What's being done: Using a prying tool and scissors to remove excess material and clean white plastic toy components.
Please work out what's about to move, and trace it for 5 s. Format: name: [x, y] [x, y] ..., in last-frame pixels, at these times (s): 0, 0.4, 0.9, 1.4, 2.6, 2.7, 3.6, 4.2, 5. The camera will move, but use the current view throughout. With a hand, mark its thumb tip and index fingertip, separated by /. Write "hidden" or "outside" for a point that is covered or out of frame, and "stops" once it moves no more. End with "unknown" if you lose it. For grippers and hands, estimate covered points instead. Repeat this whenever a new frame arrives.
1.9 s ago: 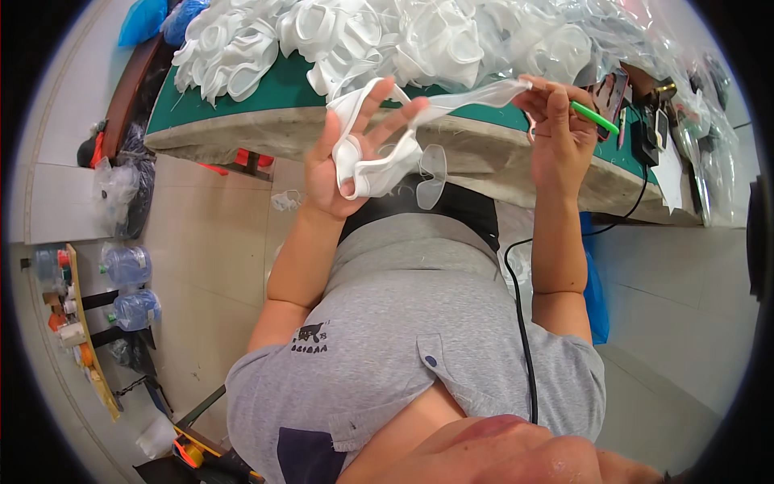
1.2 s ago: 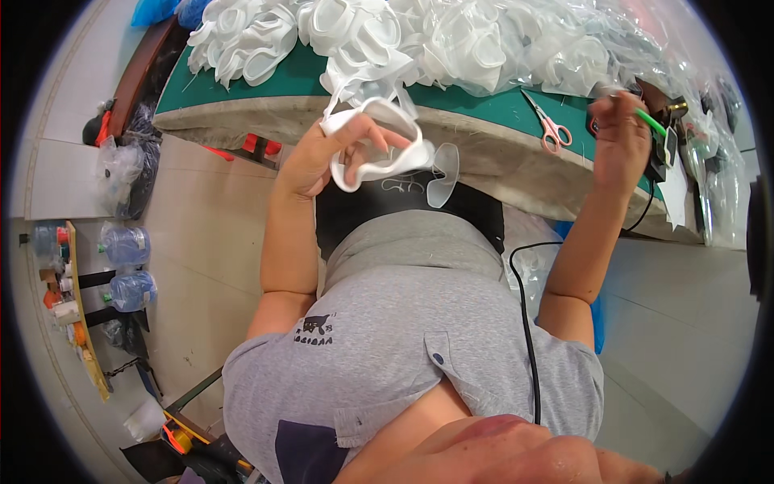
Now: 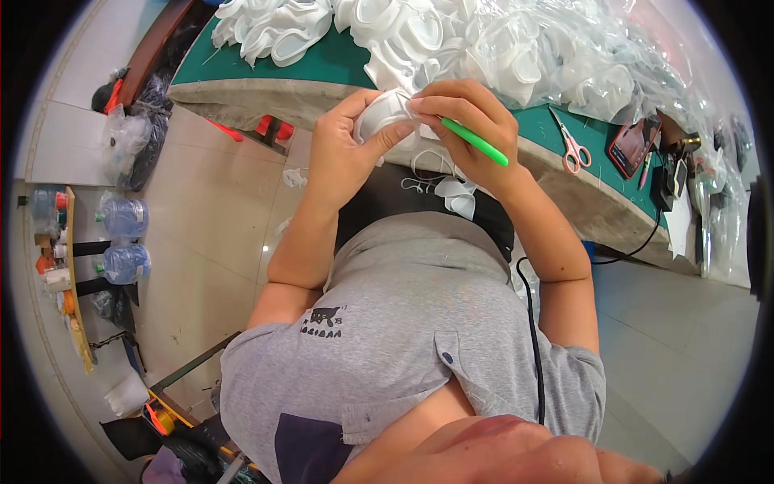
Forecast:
green-handled prying tool: [467, 137] [473, 77] [581, 164] [641, 165] [588, 183] [610, 181] [652, 232] [570, 306] [459, 189]
white goggle-shaped plastic frame: [385, 117] [402, 139] [471, 114] [565, 105] [531, 125] [555, 113] [600, 187] [543, 289] hidden
bunch of linked white plastic parts: [403, 42] [403, 42] [403, 42] [403, 42] [403, 42] [403, 42] [403, 42] [419, 82] [400, 99]
thin white plastic trim scrap: hidden [415, 100] [388, 76] [403, 118] [466, 108] [465, 102] [409, 137] hidden hidden
left hand: [413, 126]/[401, 110] [407, 171]/[423, 131] [357, 89]/[384, 47] [365, 114]/[373, 106] [454, 117]/[449, 106] [440, 105]/[436, 97] [403, 120]/[408, 105] [391, 117]/[391, 107] [356, 103]/[388, 68]
right hand: [425, 115]/[421, 102] [437, 83]/[429, 80] [508, 140]/[540, 146] [631, 120]/[631, 122] [553, 126]/[575, 150] [602, 129]/[603, 148] [651, 182]/[634, 166] [552, 298]/[564, 303] [443, 161]/[445, 148]

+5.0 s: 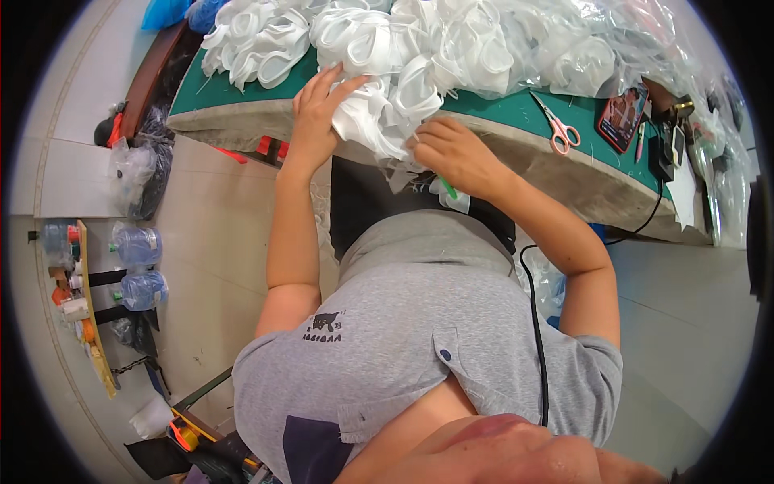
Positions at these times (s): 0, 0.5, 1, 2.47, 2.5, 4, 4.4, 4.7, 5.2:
green-handled prying tool: [447, 186] [582, 95] [569, 113] [475, 173] [477, 173] [498, 136] [497, 142] [483, 144] [528, 101]
white goggle-shaped plastic frame: hidden hidden hidden [424, 126] [423, 125] [424, 134] [425, 131] [425, 130] [429, 144]
bunch of linked white plastic parts: [381, 106] [455, 82] [460, 110] [474, 104] [473, 103] [454, 154] [455, 156] [452, 162] [471, 161]
left hand: [340, 116]/[364, 79] [374, 89]/[359, 53] [393, 125]/[380, 113] [434, 129]/[435, 115] [434, 129]/[434, 115] [426, 94]/[436, 91] [424, 101]/[433, 95] [427, 102]/[434, 96] [412, 110]/[438, 97]
right hand: [429, 160]/[428, 148] [539, 62]/[558, 78] [532, 85]/[550, 99] [459, 136]/[476, 148] [461, 136]/[478, 149] [467, 113]/[467, 105] [467, 116]/[468, 108] [460, 117]/[460, 108] [496, 94]/[483, 97]

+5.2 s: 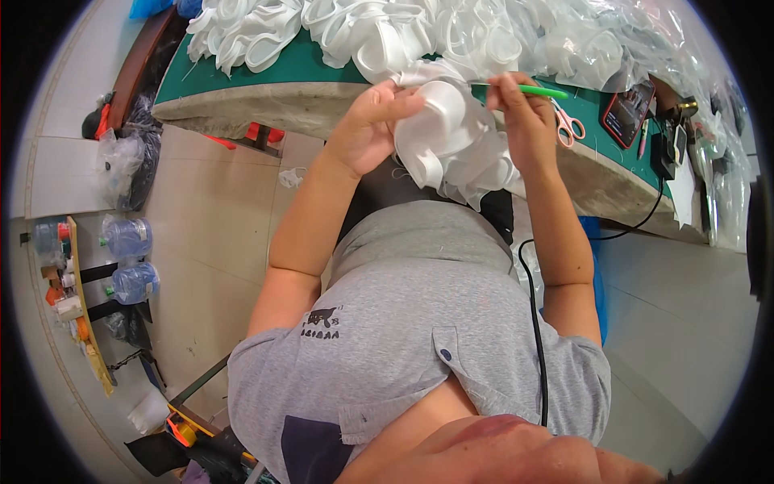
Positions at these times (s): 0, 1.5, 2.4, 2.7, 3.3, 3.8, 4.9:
green-handled prying tool: [536, 91] [512, 161] [560, 179] [562, 137] [582, 138] [541, 196] [553, 198]
pink-handled scissors: [565, 121] [565, 121] [565, 121] [555, 107] [558, 123] [516, 195] [525, 194]
white goggle-shaped plastic frame: [429, 131] [428, 138] [447, 130] [447, 164] [449, 201] [452, 215] [453, 217]
bunch of linked white plastic parts: [474, 151] [445, 137] stops
left hand: [413, 95]/[439, 82] [382, 113]/[412, 103] [453, 158]/[447, 116] [457, 175]/[458, 147] [472, 209]/[473, 180] [474, 232]/[469, 202] [476, 236]/[472, 206]
right hand: [502, 81]/[487, 83] [454, 150]/[488, 142] [535, 144]/[527, 126] [565, 135]/[563, 114] [580, 153]/[577, 134] [532, 211]/[521, 181] [541, 210]/[528, 183]

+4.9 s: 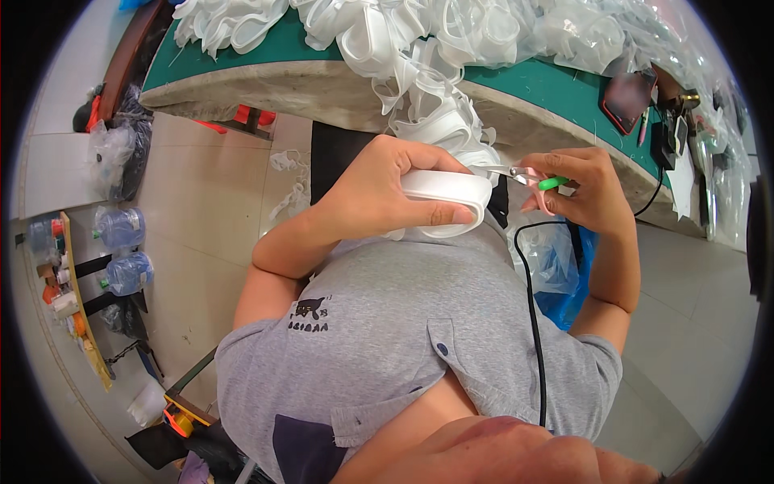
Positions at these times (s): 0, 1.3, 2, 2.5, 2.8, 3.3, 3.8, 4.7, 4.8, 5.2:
green-handled prying tool: [551, 183] [546, 187] [537, 189] [539, 190] [543, 189] [536, 190] [547, 182] [509, 131] [526, 114] [521, 106]
pink-handled scissors: [522, 177] [516, 181] [507, 184] [509, 184] [513, 184] [506, 185] [516, 173] [552, 92] stops
white goggle-shaped plastic frame: [445, 200] [447, 202] [448, 204] [449, 205] [450, 205] [451, 204] [453, 201] [462, 136] [461, 128] [458, 113]
left hand: [469, 221]/[465, 188] [473, 223]/[462, 197] [471, 229]/[459, 200] [473, 229]/[460, 203] [472, 229]/[460, 203] [473, 228]/[461, 200] [472, 226]/[460, 200] [436, 114]/[457, 104] [429, 111]/[449, 97] [439, 119]/[455, 98]
right hand: [538, 194]/[525, 166] [541, 195]/[521, 167] [538, 200]/[513, 171] [537, 201]/[514, 171] [540, 198]/[519, 171] [539, 201]/[514, 173] [540, 189]/[521, 161] [504, 142]/[487, 130] [502, 131]/[487, 115] [496, 123]/[501, 95]

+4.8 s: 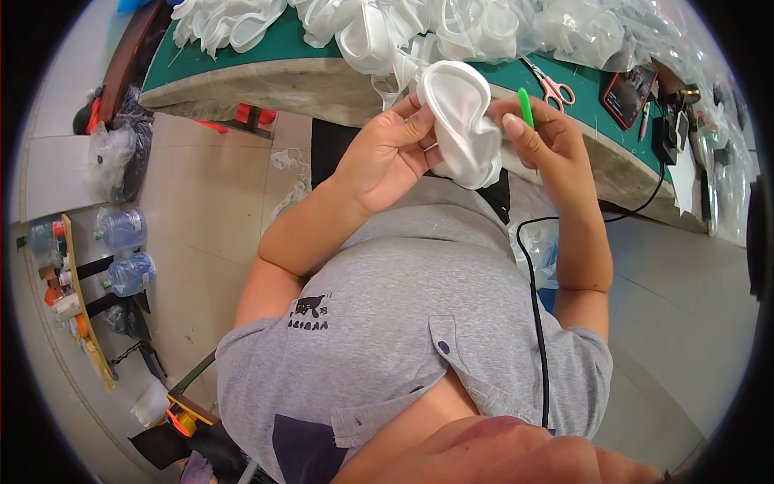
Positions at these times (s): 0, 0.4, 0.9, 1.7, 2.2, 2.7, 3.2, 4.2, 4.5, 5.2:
green-handled prying tool: [526, 109] [521, 101] [566, 173] [535, 159] [562, 160] [493, 189] [534, 167] [545, 145] [542, 200] [503, 183]
white goggle-shaped plastic frame: [461, 123] [458, 108] [453, 116] [448, 108] [456, 129] [447, 185] [456, 183] [476, 119] [460, 115] [429, 86]
left hand: [428, 107]/[448, 92] [438, 114]/[455, 93] [440, 131]/[445, 106] [440, 127]/[441, 108] [435, 110]/[446, 107] [438, 116]/[456, 121] [441, 123]/[468, 122] [442, 119]/[465, 111] [434, 125]/[446, 103] [430, 132]/[430, 107]
right hand: [502, 126]/[486, 110] [496, 118]/[501, 90] [508, 151]/[517, 140] [487, 125]/[489, 116] [496, 134]/[495, 120] [482, 156]/[465, 127] [494, 133]/[483, 106] [507, 114]/[503, 71] [490, 161]/[481, 147] [467, 146]/[470, 134]

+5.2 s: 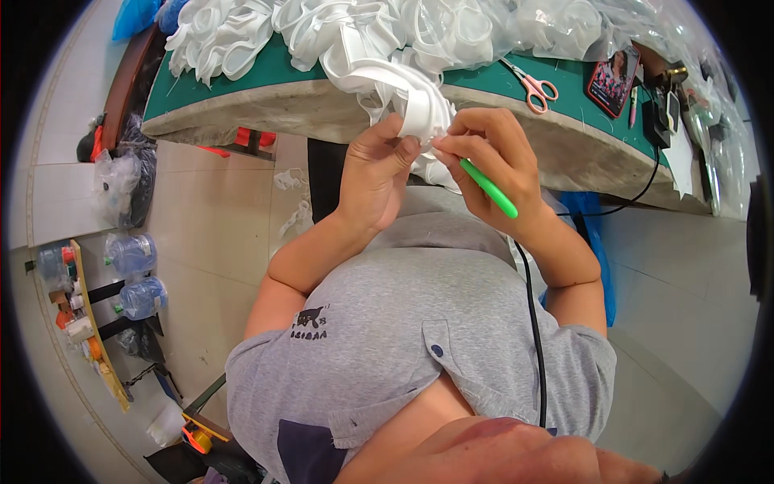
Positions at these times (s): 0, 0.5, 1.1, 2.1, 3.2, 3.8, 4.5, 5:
green-handled prying tool: [485, 185] [480, 218] [576, 162] [534, 127] [485, 151] [520, 121] [542, 110] [519, 139]
white goggle-shaped plastic frame: [405, 99] [426, 131] [433, 113] [402, 108] [404, 119] [434, 122] [449, 131] [454, 138]
left hand: [411, 143]/[408, 120] [411, 118]/[429, 112] [425, 137]/[426, 117] [438, 155]/[421, 106] [410, 128]/[402, 104] [438, 149]/[438, 112] [371, 134]/[412, 174] [407, 127]/[423, 136]
right hand: [447, 153]/[447, 142] [456, 167]/[449, 152] [528, 142]/[518, 131] [474, 122]/[472, 109] [435, 153]/[478, 136] [467, 143]/[498, 118] [487, 97]/[519, 100] [457, 144]/[500, 130]

